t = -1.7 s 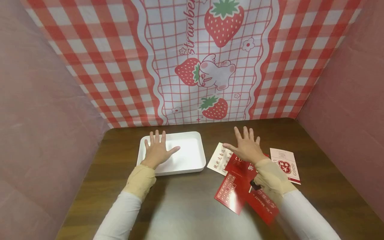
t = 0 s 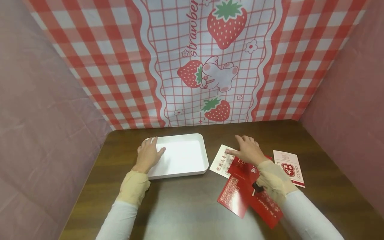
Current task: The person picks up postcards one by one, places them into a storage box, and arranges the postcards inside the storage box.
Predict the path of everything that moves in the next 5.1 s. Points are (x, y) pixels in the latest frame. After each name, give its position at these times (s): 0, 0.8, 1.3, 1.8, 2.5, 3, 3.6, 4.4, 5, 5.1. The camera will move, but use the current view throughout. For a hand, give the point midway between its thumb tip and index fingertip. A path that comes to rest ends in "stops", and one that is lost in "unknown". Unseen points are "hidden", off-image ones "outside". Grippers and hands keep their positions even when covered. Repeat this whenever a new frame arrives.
left hand: (165, 142) (157, 148) (153, 150) (149, 153) (148, 154) (147, 154) stops
right hand: (234, 143) (229, 148) (226, 150) (223, 153) unknown

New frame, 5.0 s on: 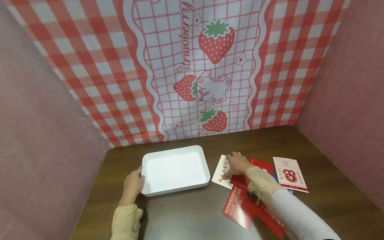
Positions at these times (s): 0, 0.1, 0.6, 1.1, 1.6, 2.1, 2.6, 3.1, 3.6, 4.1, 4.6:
cream postcard with red Chinese writing: (225, 172) (225, 172) (224, 172) (224, 172) (224, 168) (223, 162) (223, 158) (223, 155) (224, 154) (223, 153) (219, 152)
right hand: (228, 166) (228, 166) (230, 166) (231, 162) (233, 153) (235, 148) (237, 146) (238, 145) (239, 144) (239, 143) (236, 142)

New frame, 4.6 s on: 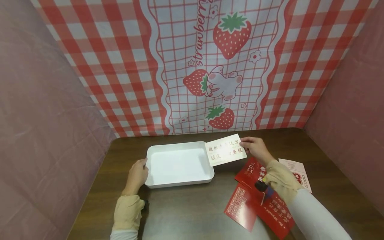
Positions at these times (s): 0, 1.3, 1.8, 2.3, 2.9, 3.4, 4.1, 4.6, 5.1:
cream postcard with red Chinese writing: (226, 150) (214, 153) (208, 155) (201, 157) (198, 160) (193, 163) (188, 165) (183, 166) (183, 166)
right hand: (243, 141) (231, 145) (224, 147) (217, 149) (214, 150) (208, 154) stops

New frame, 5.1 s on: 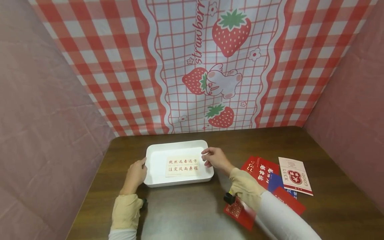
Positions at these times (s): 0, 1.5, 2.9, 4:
right hand: (206, 155) (219, 156) (240, 155) (253, 164)

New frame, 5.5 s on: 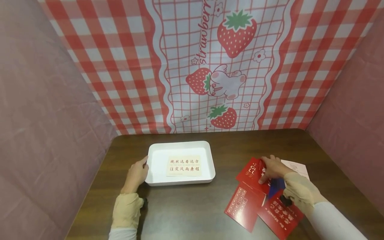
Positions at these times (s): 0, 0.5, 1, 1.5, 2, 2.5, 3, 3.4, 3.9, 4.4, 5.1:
red postcard with bold white Chinese characters: (263, 175) (264, 176) (265, 176) (263, 178) (261, 177) (260, 175) (259, 174) (258, 173) (257, 168) (257, 161) (245, 151)
right hand: (262, 169) (265, 170) (264, 166) (267, 163) (268, 159) (268, 157) (267, 156) (266, 155) (265, 151) (270, 147) (263, 142)

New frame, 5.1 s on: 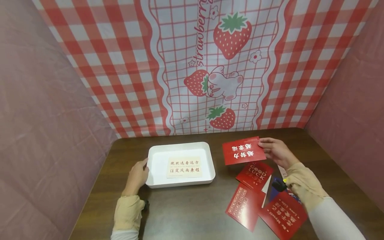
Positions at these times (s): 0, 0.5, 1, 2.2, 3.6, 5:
red postcard with bold white Chinese characters: (244, 151) (238, 147) (233, 148) (215, 150) (195, 158) (182, 168)
right hand: (261, 142) (257, 140) (252, 140) (233, 143) (211, 150) (210, 156)

